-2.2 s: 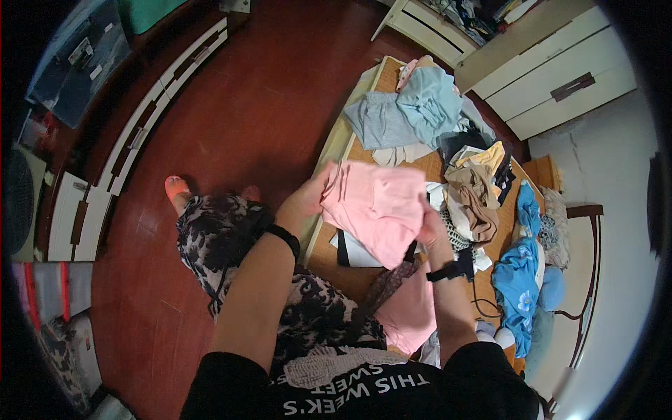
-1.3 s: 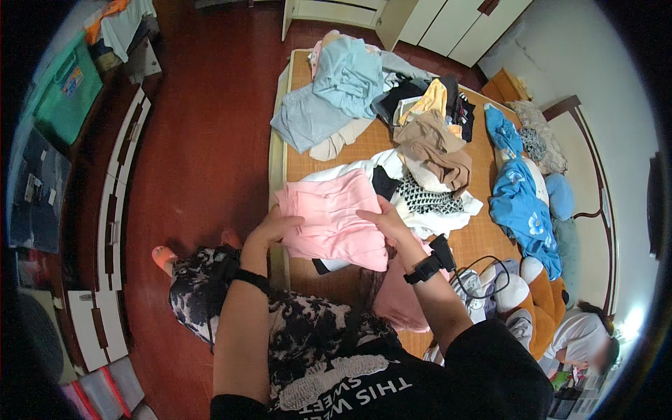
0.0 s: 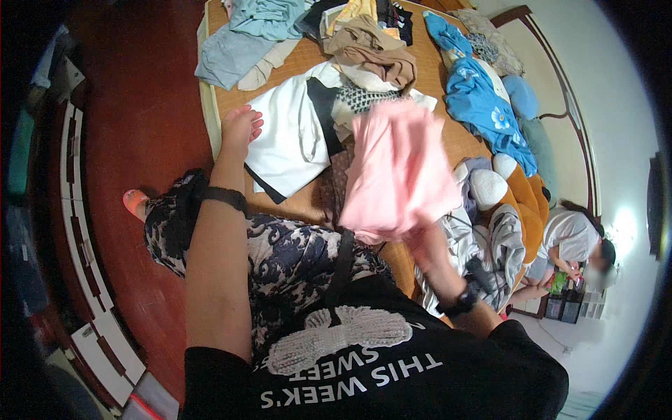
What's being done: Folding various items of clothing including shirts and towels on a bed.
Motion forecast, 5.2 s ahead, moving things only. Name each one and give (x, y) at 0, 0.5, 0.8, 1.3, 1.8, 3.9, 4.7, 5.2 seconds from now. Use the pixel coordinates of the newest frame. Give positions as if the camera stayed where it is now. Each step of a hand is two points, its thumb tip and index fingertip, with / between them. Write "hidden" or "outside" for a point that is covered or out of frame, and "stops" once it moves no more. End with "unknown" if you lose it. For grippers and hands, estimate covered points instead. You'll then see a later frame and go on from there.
folded pink garment: (399, 173) (378, 193) stops
black and white shirt: (292, 134) (292, 134) (292, 134) (292, 134) (279, 133) (275, 146) (295, 141) (279, 146)
left hand: (251, 113)/(249, 109) (269, 123)/(265, 116) (255, 134)/(252, 125) (241, 156)/(235, 148) (252, 144)/(233, 128) (219, 118)/(218, 125) (260, 155)/(245, 141) (263, 143)/(260, 132)
right hand: (415, 212)/(408, 209) (392, 226)/(380, 235) (414, 185)/(419, 170) (360, 190)/(364, 165) (354, 196)/(351, 175) (340, 112)/(332, 101) (447, 48)/(423, 39) (287, 159)/(280, 148)

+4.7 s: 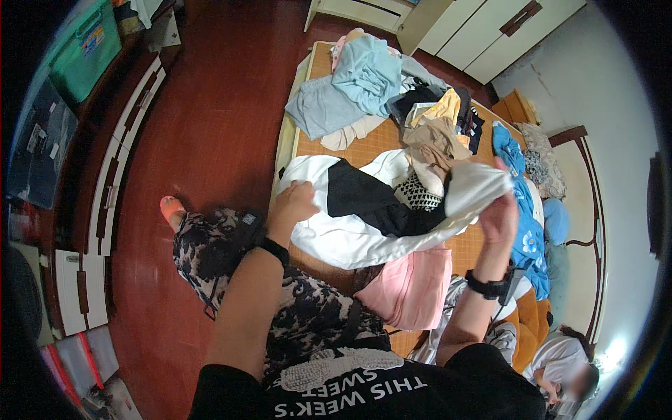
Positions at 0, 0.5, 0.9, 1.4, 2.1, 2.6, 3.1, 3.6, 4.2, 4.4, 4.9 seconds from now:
black and white shirt: (357, 215) (339, 212) (344, 212) (340, 184) (299, 84) (351, 44) (374, 53) (365, 131) (357, 221) (365, 207) (348, 168)
left hand: (317, 210)/(309, 192) (325, 201)/(324, 190) (324, 165)/(323, 165) (277, 119)/(280, 120) unknown
right hand: (509, 176)/(492, 161) (345, 228)/(343, 216) (393, 227)/(400, 209) (440, 157)/(436, 149) (490, 37)/(489, 24) (574, 20)/(570, 11) (586, 57)/(575, 51) (503, 92)/(472, 88) (430, 232)/(424, 224) (459, 168)/(447, 164) (452, 123)/(445, 122)

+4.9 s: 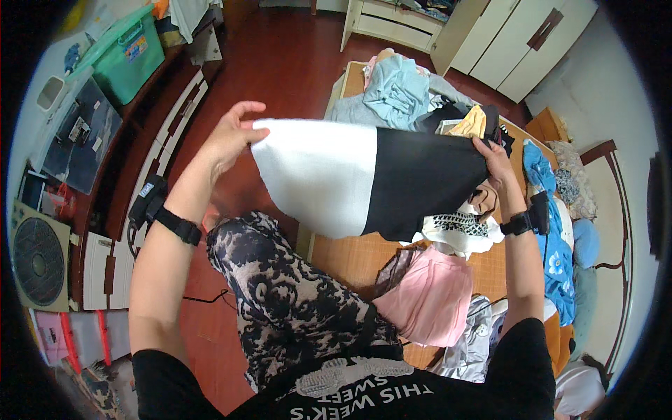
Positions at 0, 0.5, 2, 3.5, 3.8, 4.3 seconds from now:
black and white shirt: (373, 178) (357, 118) hidden (366, 155) (382, 130) (417, 105)
left hand: (266, 132)/(265, 111) (232, 32)/(233, 8) unknown
right hand: (476, 139)/(470, 140) (512, 84)/(505, 62) (609, 152)/(606, 134) (458, 95)/(450, 99) (476, 79)/(466, 86) (500, 77)/(491, 78)

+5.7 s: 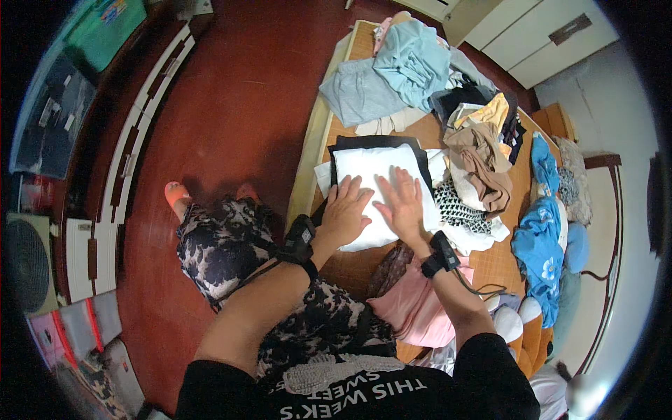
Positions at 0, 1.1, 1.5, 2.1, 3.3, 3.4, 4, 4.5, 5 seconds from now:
black and white shirt: (378, 191) (366, 207) (371, 166) stops
beige t-shirt: (472, 145) (472, 145) (472, 145) (482, 153) (420, 189) (416, 203) (408, 230) (423, 151) (367, 219)
left hand: (366, 220)/(371, 190) (333, 203)/(341, 183) (334, 212)/(339, 190) (362, 197)/(370, 184) (360, 167)/(380, 180) (360, 163)/(380, 173) (385, 212)/(399, 145) (371, 171)/(375, 120) (331, 263)/(340, 253)
right hand: (379, 205)/(383, 178) (387, 221)/(395, 203) (465, 188)/(470, 178) (489, 174)/(502, 161) (507, 206)/(508, 202) (490, 215)/(487, 208) (488, 250)/(476, 221) (497, 202)/(503, 169) (433, 266)/(422, 252)

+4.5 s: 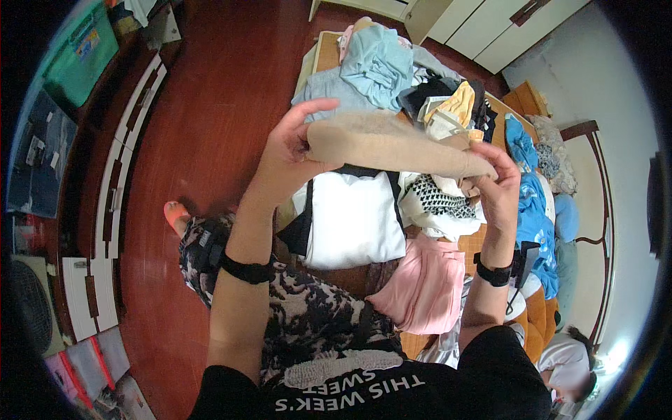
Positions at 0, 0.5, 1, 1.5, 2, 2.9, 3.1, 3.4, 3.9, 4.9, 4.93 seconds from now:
beige t-shirt: (394, 145) (351, 218) (346, 204) (347, 189) (343, 219) (343, 223) (352, 220) (372, 197) (361, 224) (410, 134) (417, 135)
left hand: (347, 169)/(344, 122) (324, 266)/(331, 255) (318, 201)/(314, 181) (318, 199)/(309, 183) (333, 212)/(332, 199) (314, 194)/(311, 180) (318, 186)/(317, 173) (327, 164)/(325, 147) (313, 235)/(314, 226) (242, 101)/(249, 101) (224, 88)/(233, 85)
right hand: (471, 181)/(472, 149) (422, 255)/(409, 242) (360, 228)/(352, 201) (367, 212)/(344, 192) (349, 229)/(348, 203) (366, 195)/(368, 184) (377, 183)/(378, 183) (406, 163)/(405, 163) (398, 257)/(397, 250) (544, 149)/(540, 144) (568, 150)/(564, 143)

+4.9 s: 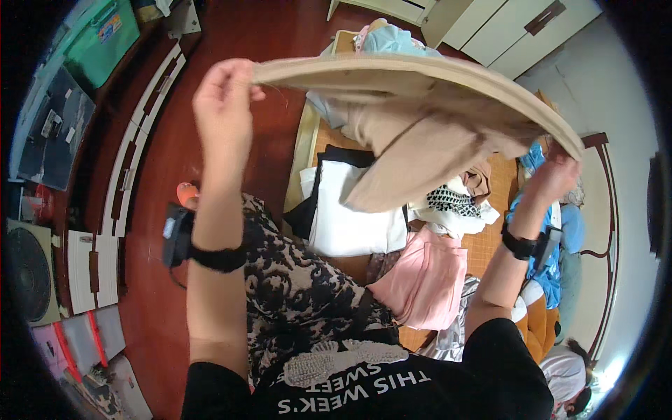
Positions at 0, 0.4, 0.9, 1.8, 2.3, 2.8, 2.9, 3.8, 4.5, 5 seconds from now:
beige t-shirt: (420, 121) (401, 167) (397, 178) (402, 169) (397, 164) (402, 167) (400, 175) (389, 192) (392, 197) (400, 198)
left hand: (246, 67)/(254, 66) (312, 207)/(318, 204) (361, 214)/(357, 216) (364, 182)/(363, 180) (372, 188)/(375, 190) (384, 224)/(395, 224) (385, 238)/(395, 238) (386, 234)/(374, 236) (383, 208)/(378, 213) (377, 235)/(365, 235)
right hand: (569, 146)/(566, 139) (532, 198)/(531, 194) (468, 218)/(472, 215) (387, 200)/(383, 201) (394, 193)/(402, 202) (371, 186)/(372, 172) (385, 198)/(387, 183) (372, 202)/(380, 183) (374, 213)/(387, 191) (400, 195)/(377, 175)

